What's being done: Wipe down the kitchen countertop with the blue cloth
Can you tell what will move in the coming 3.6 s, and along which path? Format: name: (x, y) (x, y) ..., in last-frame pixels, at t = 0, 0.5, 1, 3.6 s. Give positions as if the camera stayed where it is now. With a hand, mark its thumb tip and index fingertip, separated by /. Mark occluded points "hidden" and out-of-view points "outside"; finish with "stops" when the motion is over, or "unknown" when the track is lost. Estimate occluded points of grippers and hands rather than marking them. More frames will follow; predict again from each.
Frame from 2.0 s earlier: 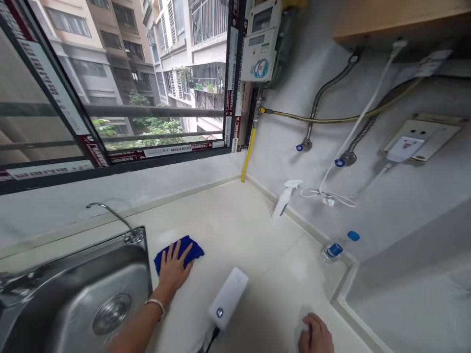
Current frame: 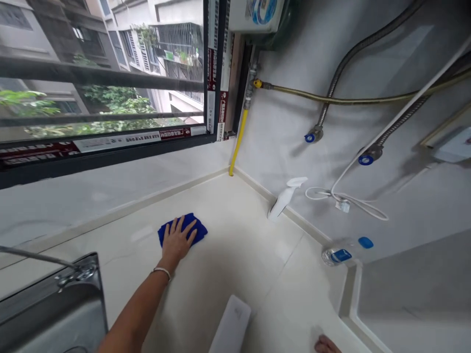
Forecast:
blue cloth: (183, 231) (177, 206) (206, 200) (338, 331)
left hand: (194, 231)/(194, 220) (191, 202)/(185, 197) (220, 198)/(212, 192) (360, 338)/(340, 306)

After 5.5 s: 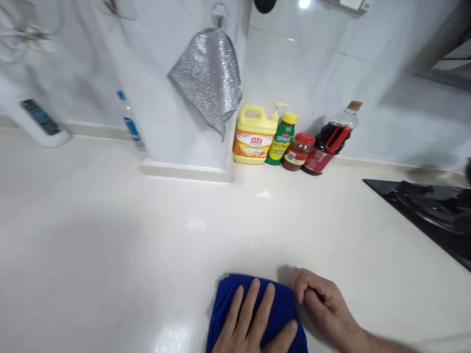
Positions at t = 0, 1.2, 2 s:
blue cloth: hidden (339, 314) (58, 269)
right hand: (298, 285)/(297, 303) (310, 313)/(296, 274) outside/(7, 267)

